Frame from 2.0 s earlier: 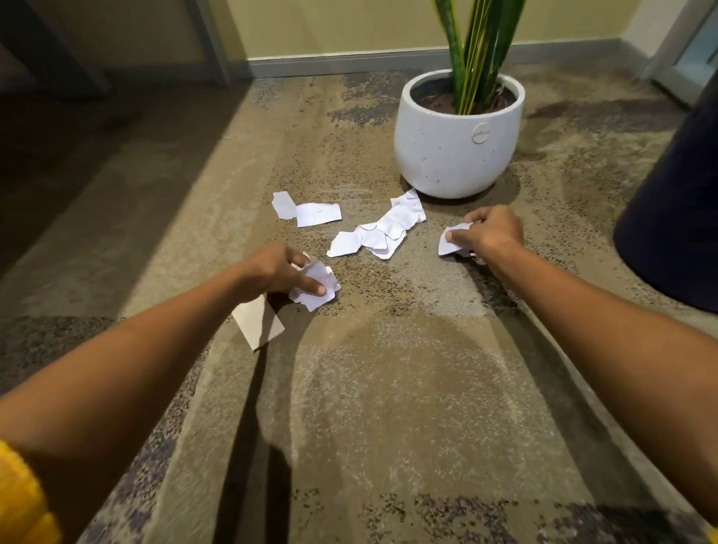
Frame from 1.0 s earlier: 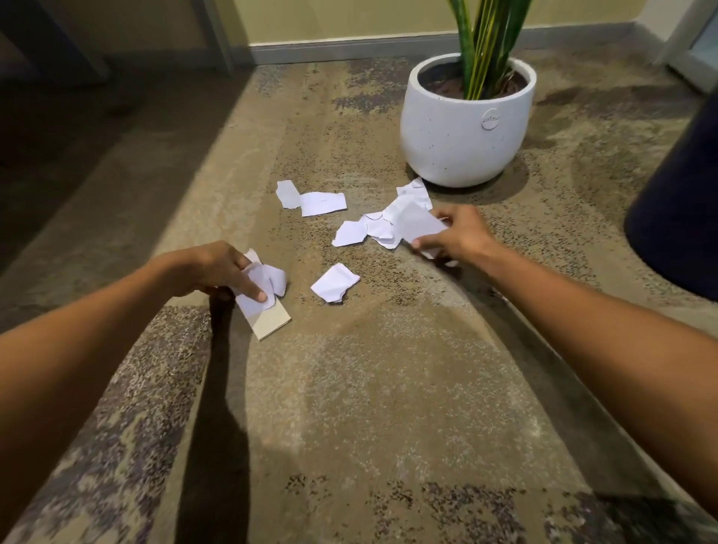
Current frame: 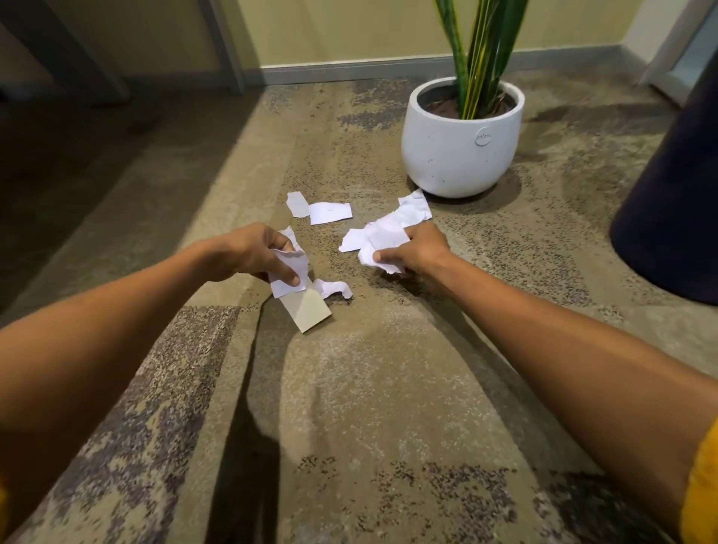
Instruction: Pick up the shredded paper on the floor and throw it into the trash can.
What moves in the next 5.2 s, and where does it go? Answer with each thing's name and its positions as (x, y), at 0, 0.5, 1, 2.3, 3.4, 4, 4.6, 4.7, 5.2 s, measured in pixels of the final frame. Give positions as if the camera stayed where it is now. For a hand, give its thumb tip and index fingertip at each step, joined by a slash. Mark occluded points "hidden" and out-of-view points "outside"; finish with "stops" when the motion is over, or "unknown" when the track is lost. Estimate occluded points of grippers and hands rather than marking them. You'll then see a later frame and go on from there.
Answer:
bunch of white paper scraps: (288, 269) (285, 268) (315, 164) hidden hidden hidden hidden hidden hidden
bunch of white paper scraps: (385, 247) (328, 296) (417, 187) hidden hidden hidden hidden hidden hidden
beige cardboard piece: (306, 308) (294, 308) (363, 184) hidden hidden hidden hidden hidden hidden
crumpled white paper scrap: (333, 289) (331, 315) (400, 206) hidden hidden hidden hidden hidden hidden
rectangular white paper scrap: (330, 212) (330, 212) (330, 212) (330, 212) (330, 212) (353, 214) (592, 9) outside hidden
overlapping white paper scraps: (412, 209) (412, 209) (412, 209) (412, 209) (402, 219) (433, 246) (684, 41) outside outside
pair of white paper scraps: (387, 236) (387, 236) (387, 236) (387, 236) (387, 236) (408, 256) (426, 260) stops
left hand: (293, 290)/(293, 278) (287, 288)/(292, 272) (336, 184)/(332, 169) outside (320, 213)/(309, 196) (347, 220)/(341, 214) (595, 16)/(594, 23) outside outside
right hand: (369, 258)/(394, 244) (335, 310)/(345, 296) (409, 192)/(428, 189) outside (393, 231)/(390, 198) (432, 253)/(425, 237) (695, 22)/outside outside outside

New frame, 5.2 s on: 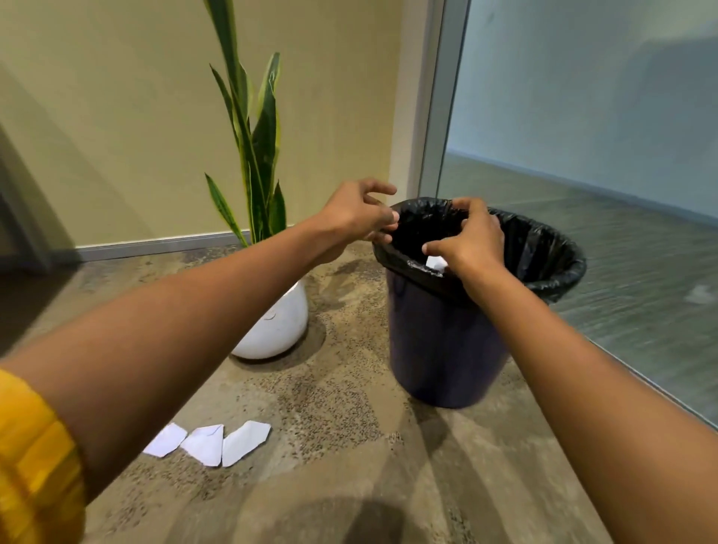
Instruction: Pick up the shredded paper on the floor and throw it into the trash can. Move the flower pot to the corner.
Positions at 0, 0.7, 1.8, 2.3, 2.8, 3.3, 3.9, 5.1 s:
small white paper scrap: (118, 403) (118, 403) (118, 403) (118, 403) (142, 394) (253, 314) hidden hidden
pentagonal white paper scrap: (165, 441) (165, 441) (170, 443) (164, 424) (177, 412) (284, 316) (450, 267) hidden
pair of white paper scraps: (224, 444) (224, 444) (225, 430) (232, 419) (238, 412) (311, 302) (489, 219) hidden
left hand: (391, 220)/(392, 195) (212, 325)/(222, 317) (177, 439)/(179, 429) (165, 431)/(159, 414) (168, 410)/(166, 406) (274, 318)/(274, 291) (422, 210)/(413, 182) (221, 286)/(198, 292)
right hand: (422, 247)/(451, 207) (267, 370)/(258, 362) (231, 443)/(239, 432) (226, 431)/(240, 410) (235, 418)/(250, 399) (300, 304)/(309, 301) (463, 226)/(480, 209) (291, 298)/(301, 309)

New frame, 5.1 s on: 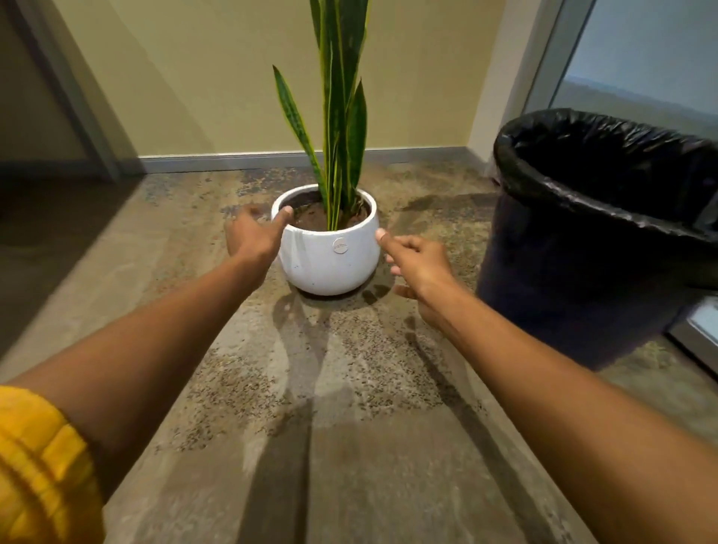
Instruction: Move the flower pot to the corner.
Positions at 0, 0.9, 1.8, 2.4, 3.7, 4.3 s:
white pot with snake plant: (326, 242) (332, 245) (317, 137) outside (450, 137) (457, 154)
left hand: (291, 208)/(263, 213) (298, 235)/(293, 241) outside outside (431, 106)/(434, 108) (439, 129)/(440, 132)
right hand: (376, 230)/(383, 245) (352, 233)/(365, 246) (385, 21)/(418, 108) outside (470, 117)/(479, 124) (468, 143)/(477, 151)

